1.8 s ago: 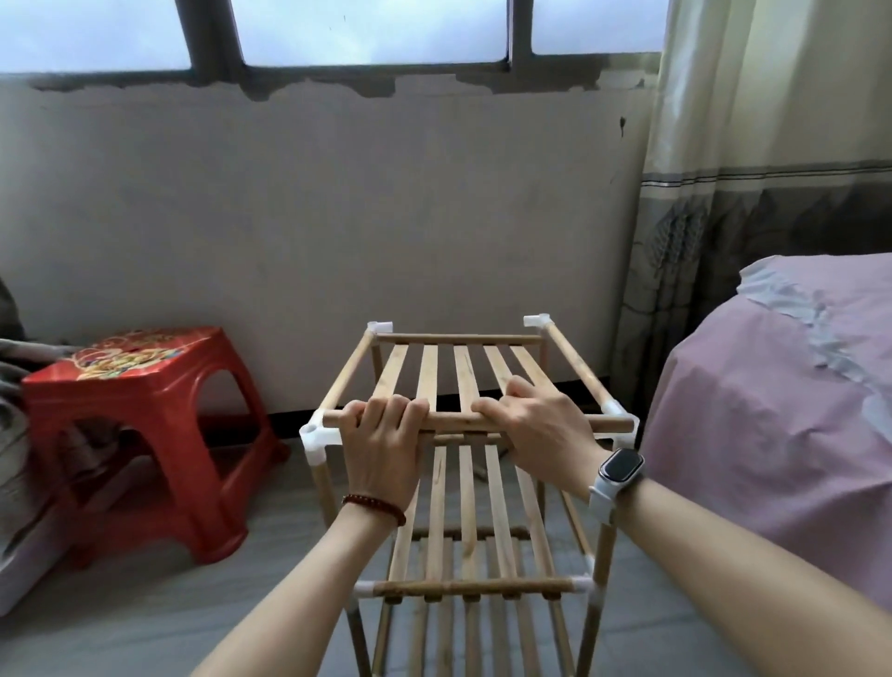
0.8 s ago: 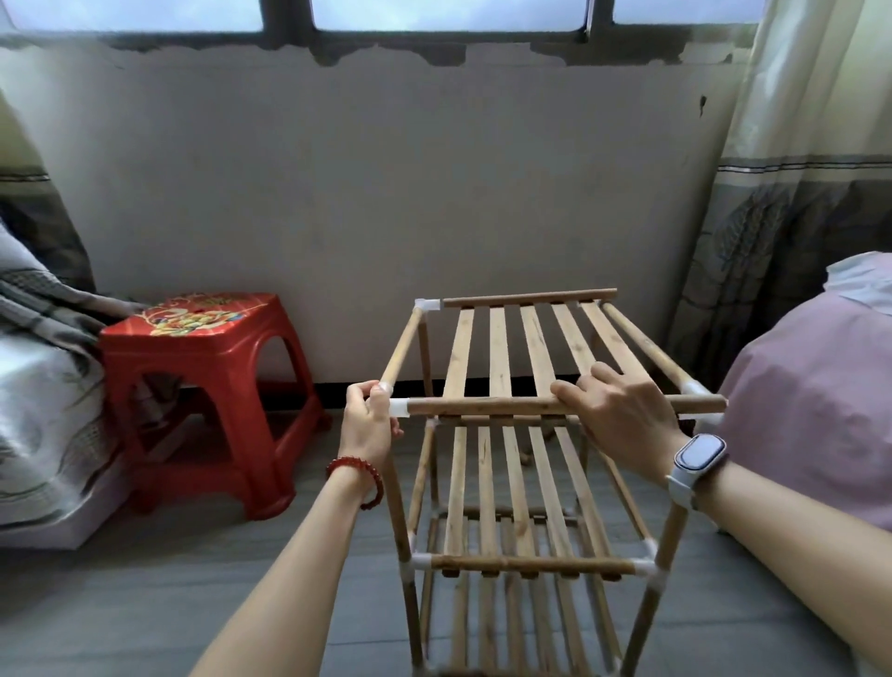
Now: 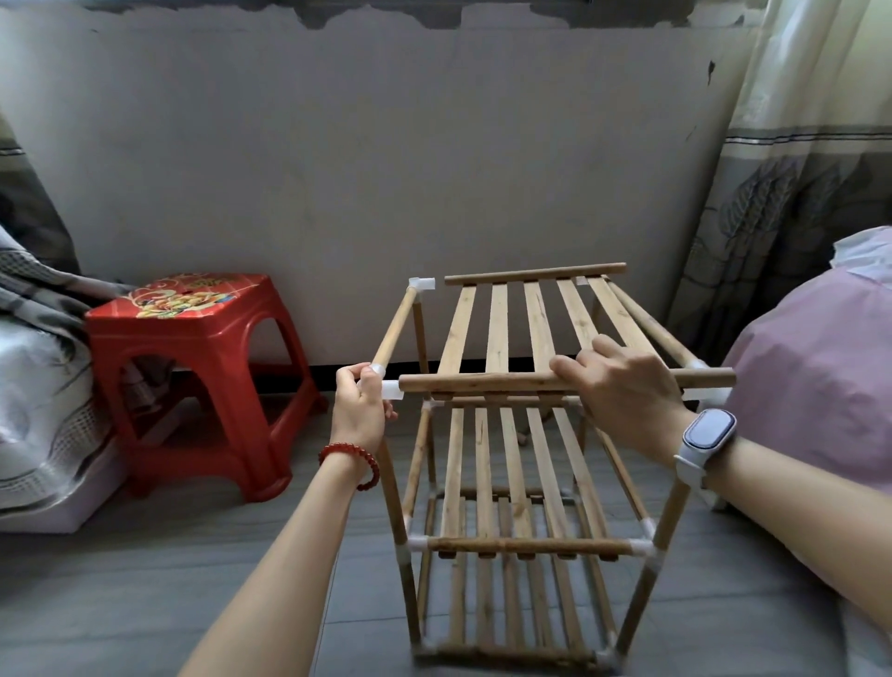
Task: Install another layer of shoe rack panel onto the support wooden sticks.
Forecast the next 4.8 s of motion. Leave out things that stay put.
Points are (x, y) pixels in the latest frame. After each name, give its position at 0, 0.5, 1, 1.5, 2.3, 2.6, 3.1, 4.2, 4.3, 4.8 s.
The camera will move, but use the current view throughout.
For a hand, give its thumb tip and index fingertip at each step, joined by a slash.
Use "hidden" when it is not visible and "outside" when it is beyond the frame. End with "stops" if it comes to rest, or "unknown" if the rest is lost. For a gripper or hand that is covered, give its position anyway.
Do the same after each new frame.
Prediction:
slatted wooden shelf panel: (544, 327) (587, 327) (542, 330) (546, 332) (542, 331) (538, 333) (540, 336) (523, 324) (521, 324) (548, 334)
wooden shoe rack frame: (523, 468) (563, 466) (536, 473) (535, 473) (556, 462) (555, 465) (548, 470) (523, 465) (519, 466) (548, 480)
left hand: (367, 364)/(374, 367) (423, 349)/(428, 355) (531, 384)/(532, 367) (652, 393)/(644, 337) (690, 393)/(673, 389) (680, 395)/(665, 390) (687, 400)/(668, 385) (528, 357)/(529, 352) (464, 360)/(461, 356) (602, 431)/(591, 419)
right hand: (595, 383)/(575, 376) (635, 383)/(618, 376) (569, 399)/(564, 365) (683, 361)/(670, 377) (715, 352)/(690, 375) (717, 354)/(692, 376) (710, 359)/(680, 374) (566, 347)/(564, 359) (498, 401)/(502, 371) (707, 397)/(671, 372)

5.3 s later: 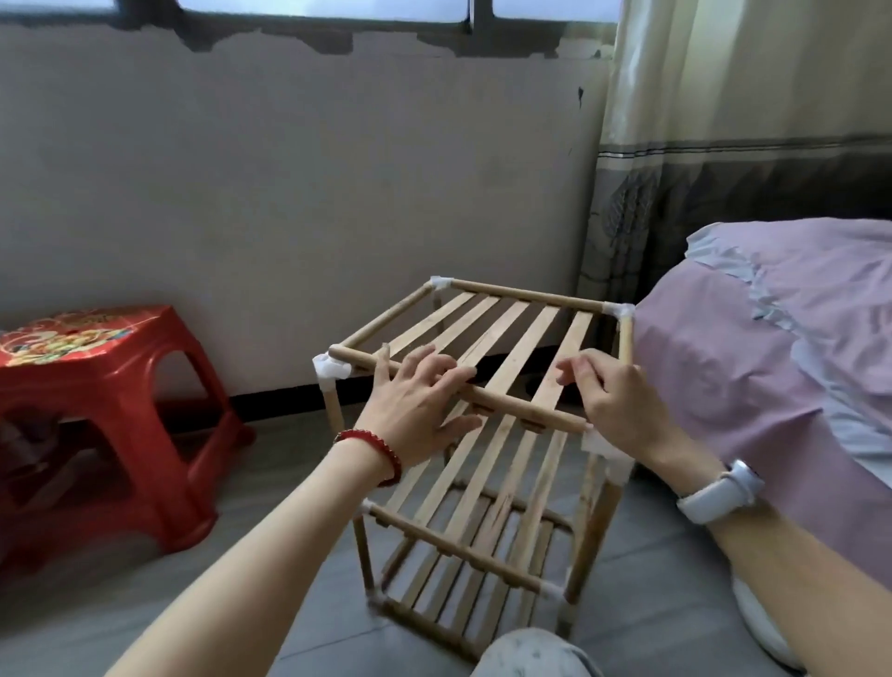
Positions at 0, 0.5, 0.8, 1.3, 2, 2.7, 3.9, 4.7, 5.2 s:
slatted wooden shelf panel: (488, 342) (502, 343) (505, 339) (518, 334) (508, 336) (508, 340) (512, 340) (514, 339) (526, 342)
wooden shoe rack frame: (481, 475) (505, 479) (506, 474) (514, 463) (492, 458) (489, 465) (485, 458) (501, 459) (525, 466)
left hand: (478, 417)/(476, 368) (554, 418)/(566, 403) (556, 411)/(565, 401) (459, 385)/(452, 337) (363, 388)/(378, 370) (370, 384)/(379, 356) (387, 365)/(395, 355) (385, 363)/(388, 353) (661, 420)/(659, 415)
right hand: (571, 356)/(549, 371) (625, 380)/(604, 418) (628, 381)/(605, 410) (644, 349)/(630, 349) (414, 383)/(410, 365) (419, 396)/(414, 375) (419, 384)/(422, 387) (520, 368)/(507, 363) (681, 375)/(676, 365)

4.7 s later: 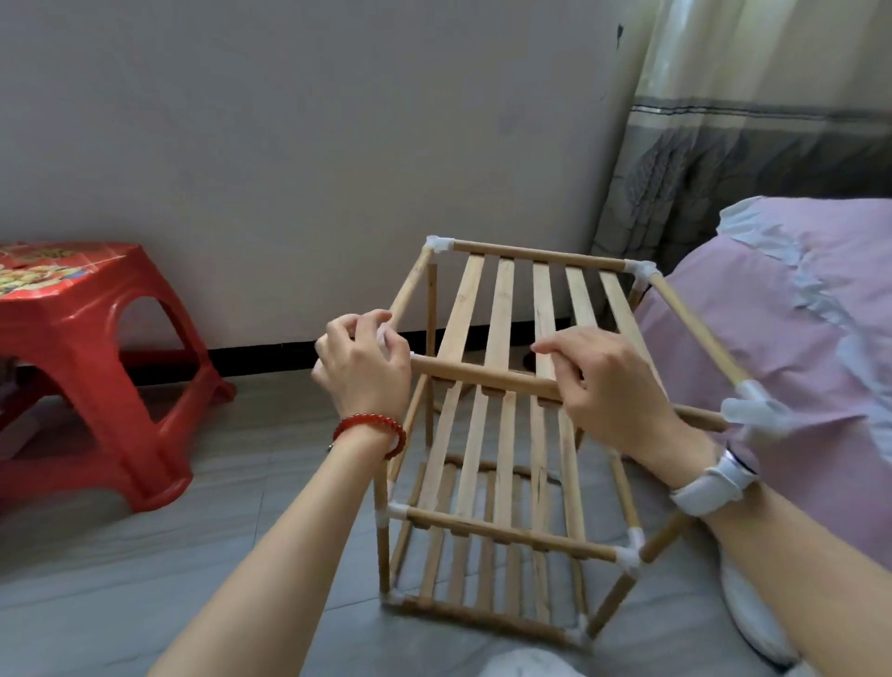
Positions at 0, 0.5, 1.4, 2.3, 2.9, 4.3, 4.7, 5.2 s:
slatted wooden shelf panel: (546, 315) (538, 319) (516, 313) (506, 311) (507, 309) (475, 303) (332, 308) (232, 304)
wooden shoe rack frame: (516, 454) (500, 459) (484, 457) (469, 454) (473, 453) (461, 439) (353, 448) (284, 441)
left hand: (386, 332)/(389, 320) (710, 425)/(706, 418) (682, 393)/(679, 398) (678, 400)/(659, 400) (558, 390)/(525, 367) (312, 328)/(305, 329) (136, 359)/(97, 369) (88, 340)/(58, 316)
right hand: (551, 352)/(534, 344) (738, 373)/(730, 359) (714, 377)/(704, 354) (691, 374)/(672, 363) (699, 351)/(676, 328) (627, 336)/(628, 319) (471, 324)/(473, 306) (359, 321)/(363, 313)

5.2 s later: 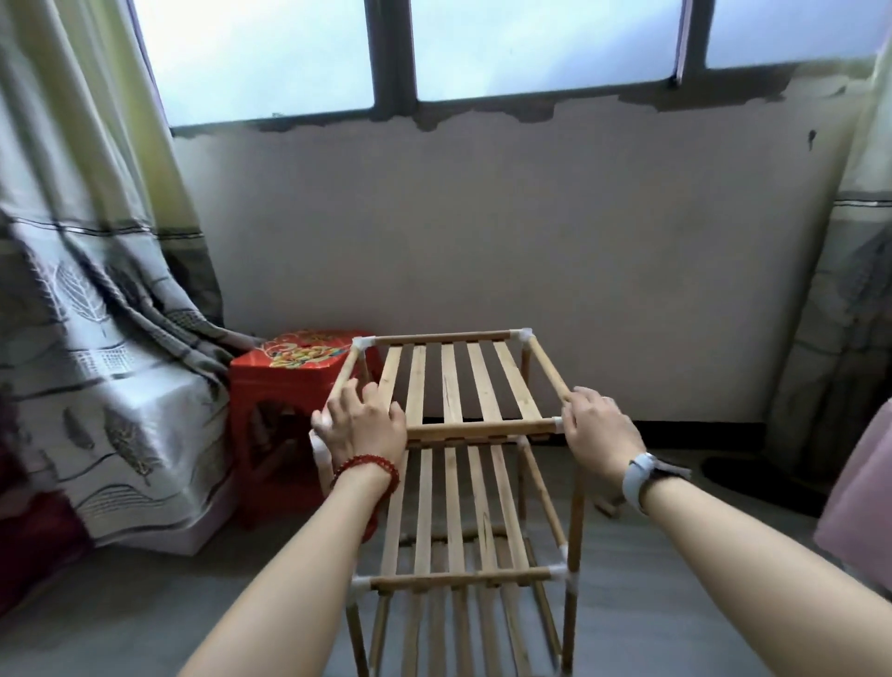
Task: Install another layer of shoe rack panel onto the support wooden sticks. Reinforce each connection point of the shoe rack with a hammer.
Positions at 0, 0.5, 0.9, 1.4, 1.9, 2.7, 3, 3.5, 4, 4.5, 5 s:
wooden shoe rack frame: (453, 505) (416, 509) (416, 509) (416, 509) (416, 509) (416, 509) (416, 509) (416, 509) (444, 507) stops
small wooden mallet: (613, 505) (613, 505) (613, 505) (632, 493) (650, 549) (716, 583) (737, 549) (670, 489) (696, 360) (633, 344) (662, 417)
left hand: (391, 400)/(373, 383) (677, 506)/(687, 490) (653, 579)/(645, 553) (629, 536)/(624, 506) (618, 529)/(622, 524) (685, 576)/(688, 538) (699, 486)/(698, 498) (638, 449)/(634, 433) (510, 410)/(504, 434) (507, 408)/(501, 431) (511, 416)/(505, 429)
right hand: (565, 404)/(564, 398) (724, 507)/(705, 512) (713, 622)/(714, 598) (662, 624)/(679, 584) (664, 627)/(680, 585) (733, 607)/(737, 605) (752, 578)/(746, 565) (654, 504)/(644, 488) (588, 317)/(609, 320) (588, 318)/(598, 326) (564, 378)/(578, 382)

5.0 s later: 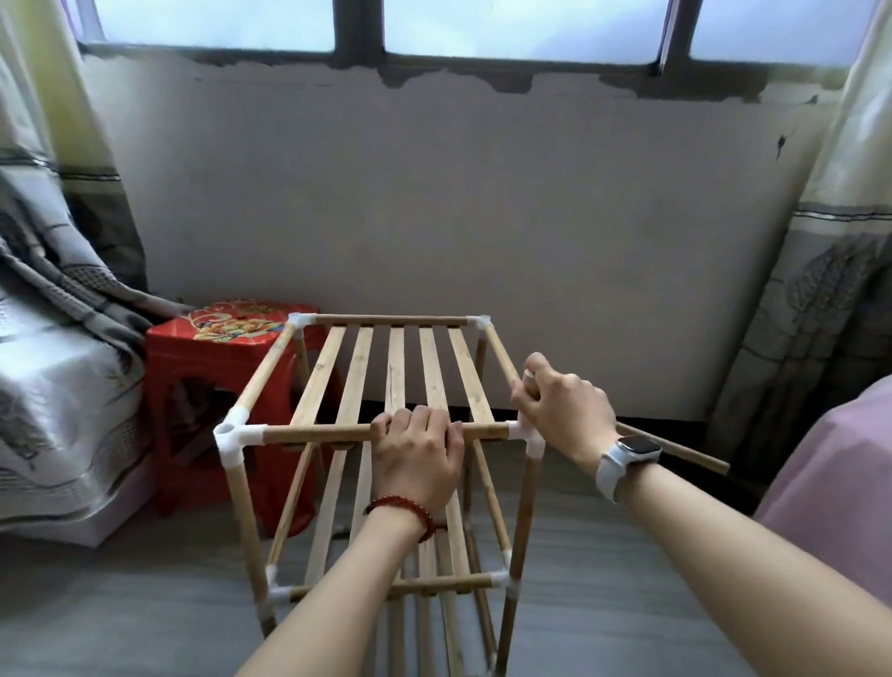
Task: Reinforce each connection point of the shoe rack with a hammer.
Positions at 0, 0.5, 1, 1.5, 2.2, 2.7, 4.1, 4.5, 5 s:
slatted wooden shelf panel: (390, 374) (394, 372) (474, 373) (514, 374) (505, 381) (502, 382) (508, 376) (524, 396) (550, 395)
wooden shoe rack frame: (390, 505) (394, 504) (460, 517) (489, 518) (485, 524) (483, 525) (489, 511) (495, 537) (519, 538)
small wooden mallet: (620, 430) (598, 452) (608, 391) (885, 417) (837, 435) (785, 456) (664, 439) (772, 419) outside
left hand: (456, 420)/(449, 432) (283, 423)/(268, 431) (505, 499)/(515, 460) (673, 449)/(648, 439) (672, 460)/(652, 462) (669, 460)/(648, 462) (536, 481)/(527, 452) (726, 555)/(710, 494) (742, 479)/(721, 478)
right hand: (518, 379)/(533, 384) (508, 380)/(526, 385) (566, 368)/(583, 371) (726, 370)/(761, 365) (714, 371)/(734, 370) (730, 388)/(741, 388) (620, 407)/(642, 407) (727, 396)/(750, 410) outside

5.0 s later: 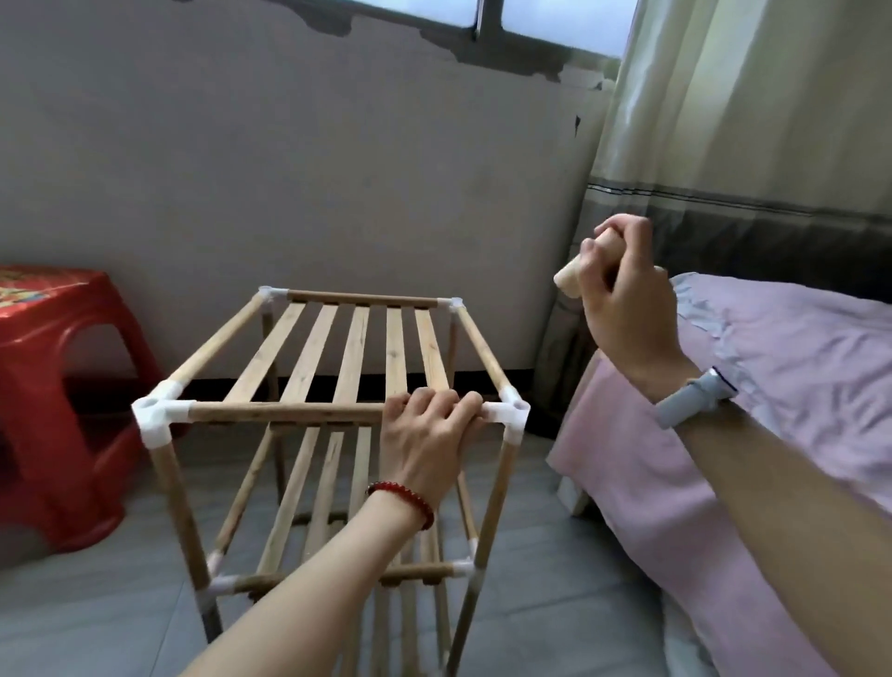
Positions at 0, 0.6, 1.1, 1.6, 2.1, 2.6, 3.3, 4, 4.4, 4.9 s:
slatted wooden shelf panel: (351, 352) (346, 354) (341, 349) (315, 337) (325, 346) (345, 342) (337, 343) (328, 344) (325, 341) (373, 354)
wooden shoe rack frame: (355, 496) (345, 497) (336, 495) (310, 481) (313, 491) (343, 479) (333, 482) (318, 490) (314, 486) (348, 503)
small wooden mallet: (606, 272) (586, 309) (469, 396) (455, 367) (526, 372) (577, 257) (563, 306) (505, 399) (385, 383) (254, 297)
left hand: (479, 406)/(471, 408) (472, 409)/(464, 412) (374, 418)/(372, 402) (267, 432)/(268, 413) (451, 439)/(452, 414) (462, 410)/(455, 409) (456, 435)/(451, 420) (409, 419)/(416, 392) (166, 399)/(99, 360) (283, 452)/(289, 458)
right hand: (583, 250)/(598, 245) (559, 288)/(573, 283) (433, 370)/(437, 370) (430, 341)/(442, 353) (489, 328)/(508, 339) (544, 239)/(560, 239) (529, 290)/(542, 288) (471, 360)/(485, 354) (349, 366)/(358, 360) (198, 267)/(243, 260)

